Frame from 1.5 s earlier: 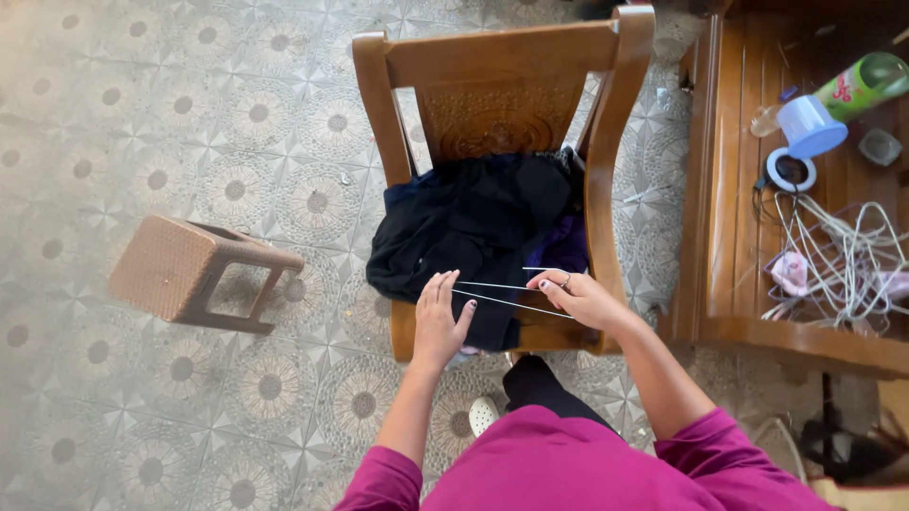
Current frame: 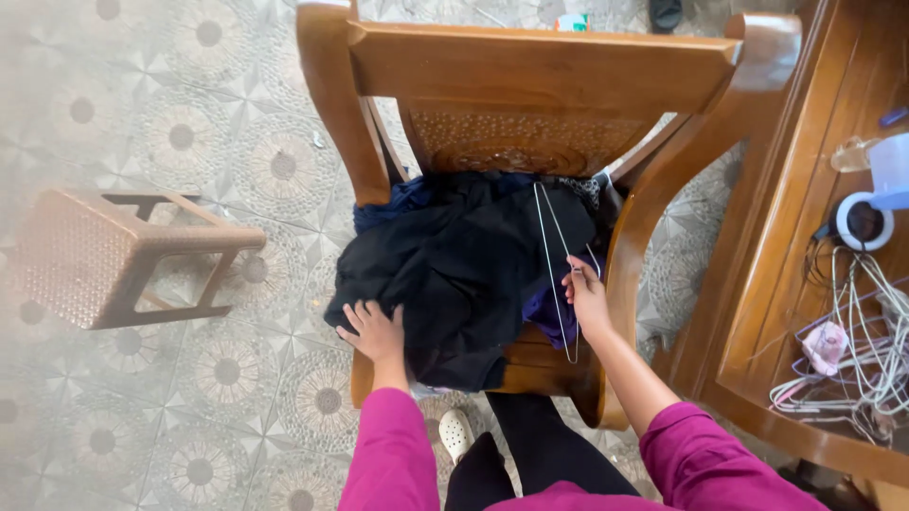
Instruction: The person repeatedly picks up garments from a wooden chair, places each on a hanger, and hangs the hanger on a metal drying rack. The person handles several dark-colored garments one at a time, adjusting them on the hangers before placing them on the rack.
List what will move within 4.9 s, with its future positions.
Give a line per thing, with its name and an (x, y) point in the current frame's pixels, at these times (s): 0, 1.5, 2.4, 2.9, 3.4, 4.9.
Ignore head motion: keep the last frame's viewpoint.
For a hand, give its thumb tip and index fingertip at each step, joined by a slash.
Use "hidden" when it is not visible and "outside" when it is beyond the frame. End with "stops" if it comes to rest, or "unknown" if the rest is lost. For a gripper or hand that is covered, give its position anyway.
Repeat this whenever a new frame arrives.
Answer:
thin wire hanger: (561, 273) (491, 435) (672, 284) (631, 452) (599, 276) (550, 395)
black shorts: (447, 284) outside outside outside (469, 491) (502, 505)
left hand: (399, 309)/(370, 303) (421, 486)/(400, 429) outside (471, 472)/(468, 463) (261, 441)/(205, 451) (275, 384)/(289, 298)
right hand: (577, 271)/(567, 258) (487, 499)/(525, 465) (634, 403)/(678, 396) (568, 475)/(620, 509) (612, 351)/(603, 324) (601, 391)/(627, 425)

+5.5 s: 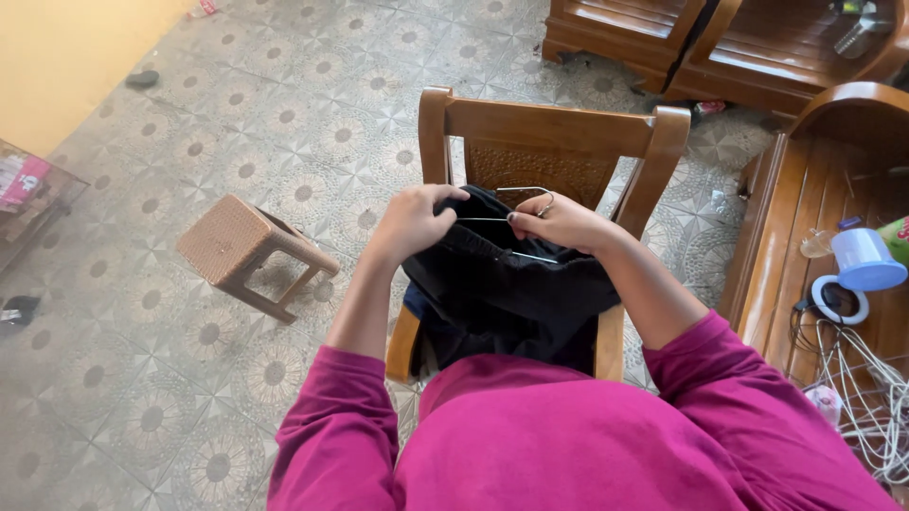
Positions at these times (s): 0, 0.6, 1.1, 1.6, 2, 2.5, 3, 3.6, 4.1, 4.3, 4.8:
thin wire hanger: (508, 234) (497, 208) (488, 167) (486, 183) (479, 205) (443, 226) (441, 220) (451, 225) (458, 219) (462, 221) (466, 227)
black shorts: (504, 277) (505, 283) (497, 266) (516, 244) (494, 271) (488, 275) (506, 256) (517, 247) (506, 248) (506, 248) (499, 266)
left hand: (454, 212)/(466, 190) (438, 211)/(437, 213) (416, 153)/(398, 135) (496, 209)/(489, 187) (454, 221)/(459, 230) (445, 219)/(430, 228) (438, 204)/(426, 218) (450, 216)/(438, 209) (461, 215)/(454, 208) (464, 213)/(458, 209) (460, 210)/(458, 200)
right hand: (512, 220)/(516, 237) (522, 225)/(501, 200) (533, 175)/(522, 176) (467, 239)/(454, 210) (543, 169)/(552, 156) (536, 175)/(545, 161) (608, 114)/(594, 124) (605, 106)/(600, 103) (545, 124)/(542, 122) (517, 150)/(512, 139) (500, 181)/(514, 171)

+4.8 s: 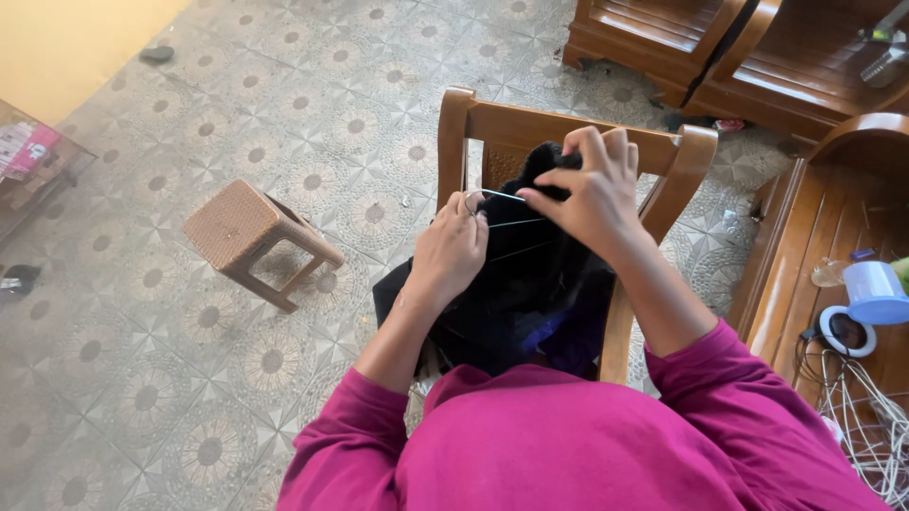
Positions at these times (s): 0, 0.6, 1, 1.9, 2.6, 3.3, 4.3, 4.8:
thin wire hanger: (487, 234) (468, 238) (487, 225) (503, 256) (521, 232) (504, 245) (458, 273) (394, 342)
black shorts: (518, 277) (505, 275) (508, 282) (513, 292) (524, 282) (520, 282) (485, 313) (415, 348)
left hand: (482, 217)/(481, 206) (459, 222)/(452, 211) (486, 228)/(459, 199) (482, 211)/(494, 204) (514, 227)/(512, 174) (499, 227)/(493, 226) (451, 251)/(425, 237) (452, 415)/(412, 388)
right hand: (528, 191)/(543, 182) (512, 200)/(519, 190) (502, 213)/(511, 203) (540, 203)/(538, 198) (558, 183)/(560, 179) (583, 201)/(582, 198) (547, 268)/(545, 273) (422, 479)/(420, 418)

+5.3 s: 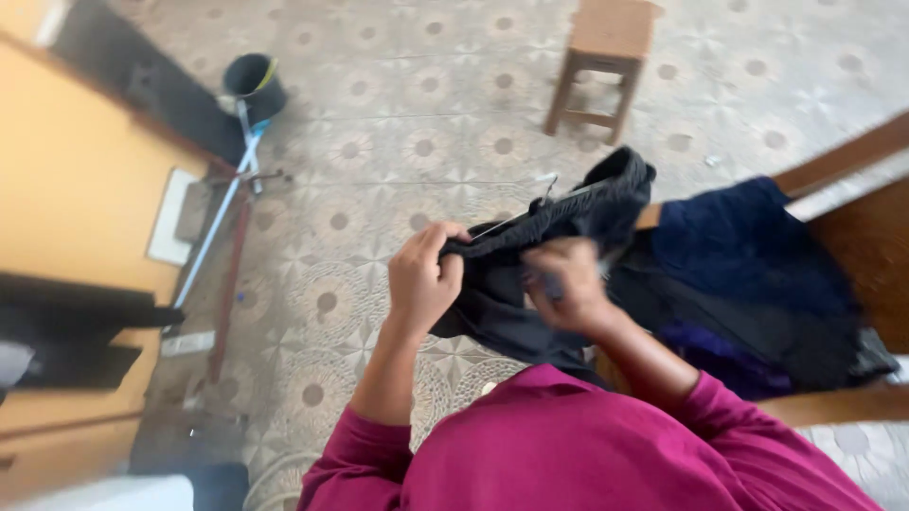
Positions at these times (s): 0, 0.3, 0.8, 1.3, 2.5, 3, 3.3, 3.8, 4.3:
thin wire hanger: (540, 209) (383, 274) (206, 316) (86, 257) outside outside outside outside outside
black shorts: (525, 270) (403, 311) (250, 338) (124, 282) outside outside outside outside outside
left hand: (449, 252)/(467, 241) (305, 311)/(322, 307) (181, 386)/(193, 376) (106, 349)/(92, 329) outside outside outside outside outside
right hand: (530, 285)/(527, 257) (486, 255)/(474, 197) (332, 261)/(331, 257) (215, 210)/(219, 210) (43, 156)/(45, 152) (32, 120)/(42, 123) outside outside outside

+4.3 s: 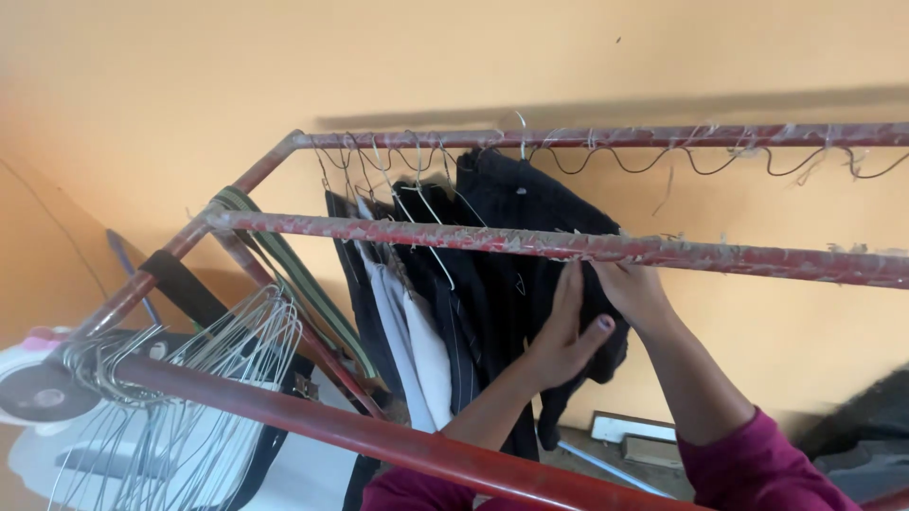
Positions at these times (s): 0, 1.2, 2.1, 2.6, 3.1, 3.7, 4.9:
thin wire hanger: (524, 168) (479, 168) hidden hidden hidden hidden hidden
black shorts: (547, 277) (246, 508) (246, 508) (246, 508) (246, 508) (246, 508) hidden
white hanger: hidden hidden (203, 434) (208, 453) (231, 476) outside hidden
left hand: (608, 322)/(581, 258) (525, 383)/(498, 326) outside outside outside outside unknown
right hand: (585, 248)/(581, 251) (486, 296)/(500, 258) (183, 476)/(187, 481) (187, 472)/(196, 478) (219, 498)/(219, 504) outside unknown

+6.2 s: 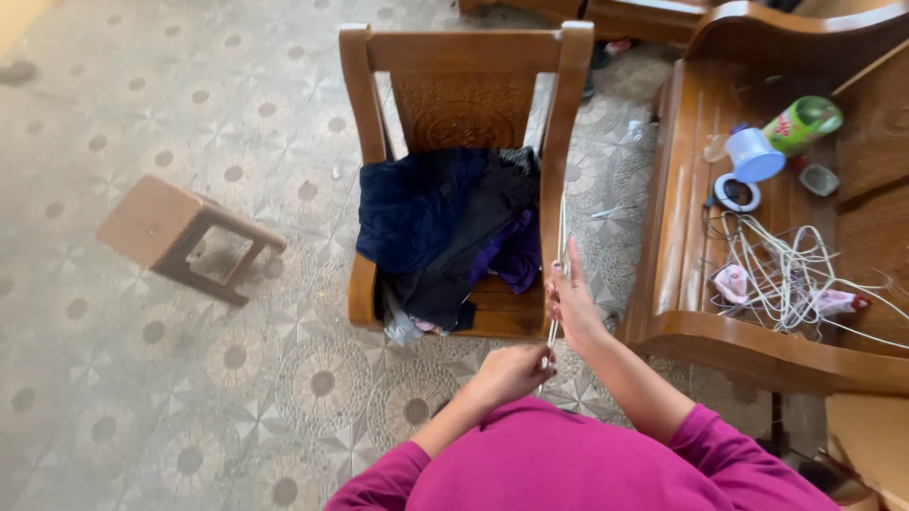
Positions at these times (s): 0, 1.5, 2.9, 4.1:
white hanger: (558, 291) (453, 225) outside (491, 169)
navy blue garment: (412, 206) (412, 201) (491, 86) (441, 167)
left hand: (552, 373)/(547, 359) (386, 266)/(389, 263) (287, 59)/(284, 27) (463, 114)/(476, 84)
right hand: (555, 265)/(568, 242) (453, 224)/(446, 225) outside (494, 109)/(494, 130)

